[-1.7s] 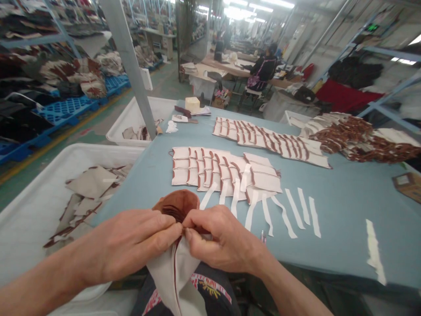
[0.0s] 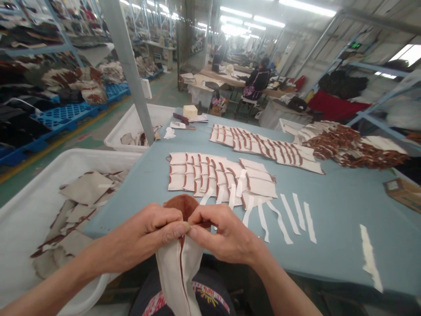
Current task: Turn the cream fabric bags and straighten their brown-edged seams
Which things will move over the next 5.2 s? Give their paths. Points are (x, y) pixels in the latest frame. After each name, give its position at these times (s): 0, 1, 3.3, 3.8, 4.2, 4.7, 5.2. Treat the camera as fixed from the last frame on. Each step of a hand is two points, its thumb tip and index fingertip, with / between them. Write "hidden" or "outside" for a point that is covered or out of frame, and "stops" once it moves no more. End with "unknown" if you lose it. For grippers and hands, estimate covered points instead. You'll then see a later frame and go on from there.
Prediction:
cream fabric bag with brown lining: (180, 255) (170, 243) hidden hidden hidden (175, 227) (175, 231)
white fabric strip: (205, 198) (205, 198) (205, 198) (194, 201) (191, 175) (171, 169) (182, 185)
left hand: (187, 226)/(162, 246) (166, 214)/(150, 233) unknown
right hand: (189, 230)/(193, 238) (164, 213)/(175, 224) (205, 194)/(209, 193) (206, 195)/(208, 195) (198, 190)/(203, 200) (188, 193)/(193, 209) (187, 205)/(190, 216)

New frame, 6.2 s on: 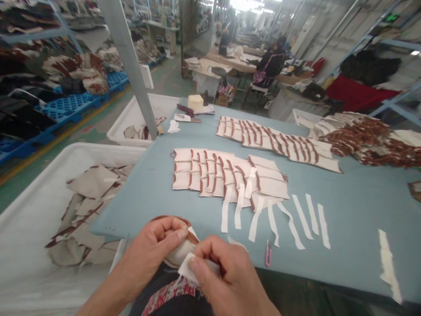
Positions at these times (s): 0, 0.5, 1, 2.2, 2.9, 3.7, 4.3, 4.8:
cream fabric bag with brown lining: (179, 246) (186, 243) (177, 239) (171, 226) (189, 275) (187, 291) outside (204, 305)
white fabric strip: (192, 267) (205, 235) (202, 234) (192, 233) (195, 289) (188, 300) outside (202, 315)
left hand: (194, 230)/(185, 245) (197, 221)/(190, 240) (191, 222)/(190, 238) (184, 225)/(187, 227) (187, 254)/(186, 257) (171, 256)/(179, 270) (175, 273)/(197, 287) (187, 277)/(207, 287)
right hand: (190, 265)/(197, 279) (200, 227)/(200, 236) (195, 224)/(196, 235) (189, 217)/(194, 227) (199, 240)/(201, 251) (197, 250)/(193, 261) (198, 297)/(212, 293) (210, 290)/(215, 285)

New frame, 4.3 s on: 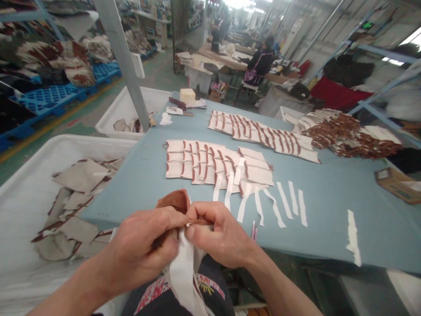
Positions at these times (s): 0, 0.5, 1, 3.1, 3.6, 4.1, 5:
cream fabric bag with brown lining: (182, 250) (193, 245) (185, 233) (121, 221) hidden hidden hidden
white fabric strip: (184, 272) (195, 262) (194, 264) (160, 234) hidden hidden hidden
cream fabric bag with brown lining: (174, 169) (174, 169) (174, 169) (174, 169) (174, 169) (174, 167) (144, 200)
left hand: (169, 224)/(187, 229) (179, 230)/(196, 233) (181, 226)/(170, 245) unknown
right hand: (187, 236)/(199, 235) (197, 233)/(202, 232) (201, 238)/(204, 237) (135, 237)/(145, 231) (190, 214)/(192, 222) (184, 230)/(185, 238) (158, 210)/(158, 193)

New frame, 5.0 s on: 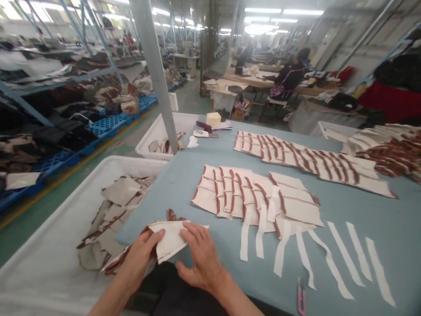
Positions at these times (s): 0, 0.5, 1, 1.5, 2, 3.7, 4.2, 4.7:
cream fabric bag with brown lining: (171, 240) (204, 276) outside outside outside hidden hidden (207, 266)
white fabric strip: hidden hidden hidden hidden hidden (244, 237) (244, 236) (248, 230)
left hand: (169, 228)/(168, 238) (172, 253)/(173, 239) (216, 309)/outside outside outside unknown
right hand: (183, 250)/(184, 228) (229, 288)/(220, 282) outside outside outside (244, 212)/(249, 212) (243, 215)/(248, 214) (246, 217)/(246, 219)

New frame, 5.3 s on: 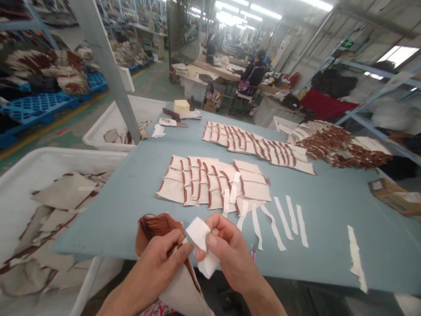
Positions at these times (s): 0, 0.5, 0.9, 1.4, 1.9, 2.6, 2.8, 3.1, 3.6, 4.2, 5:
cream fabric bag with brown lining: (172, 268) (170, 296) (150, 313) (133, 315) (126, 297) (136, 277) (138, 274) (143, 270) (144, 262) (151, 301) outside
white fabric strip: (201, 241) (180, 267) (166, 285) (161, 296) (162, 283) (169, 262) (170, 260) (172, 258) (171, 291) outside outside
left hand: (191, 242)/(183, 258) (187, 261)/(179, 284) (166, 278)/(156, 308) (144, 277)/(143, 311) (127, 265)/(156, 275) (161, 266)/(167, 263) (165, 263)/(166, 265) (164, 253)/(163, 265) (163, 248)/(160, 264) (162, 292)/outside outside
right hand: (202, 232)/(202, 235) (178, 263)/(183, 268) (168, 283)/(172, 292) (162, 296)/outside (163, 281)/(166, 301) (169, 268)/(173, 284) (170, 265)/(174, 280) (171, 261)/(175, 276) (206, 293)/(207, 288) outside/(184, 292) outside/(187, 310)

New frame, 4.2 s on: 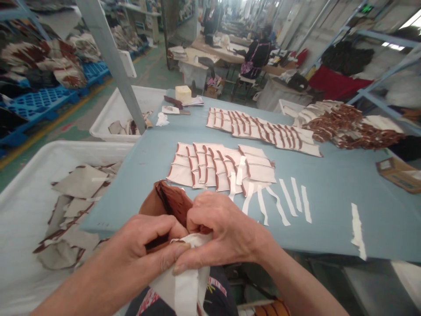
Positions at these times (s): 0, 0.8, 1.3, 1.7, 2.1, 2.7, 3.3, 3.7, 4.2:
cream fabric bag with brown lining: (179, 248) (191, 264) (188, 267) (174, 248) (164, 235) (166, 251) (168, 259) (170, 256) (177, 257)
white fabric strip: (186, 285) (190, 289) (185, 287) (190, 270) (188, 232) (194, 251) (177, 241) (177, 236) (180, 230)
left hand: (187, 241)/(177, 264) (197, 261)/(169, 264) (181, 249)/(168, 260) (181, 221)/(170, 243) (177, 219)/(173, 236) (177, 227)/(169, 249) (178, 222)/(170, 250) (179, 217)/(171, 242) (178, 217)/(174, 235)
right hand: (165, 267)/(205, 242) (188, 260)/(208, 257) (183, 266)/(196, 247) (202, 222)/(204, 227) (185, 235)/(188, 229) (183, 235)/(192, 248) (190, 246)/(177, 246) (187, 244)/(178, 239) (184, 237)/(178, 233)

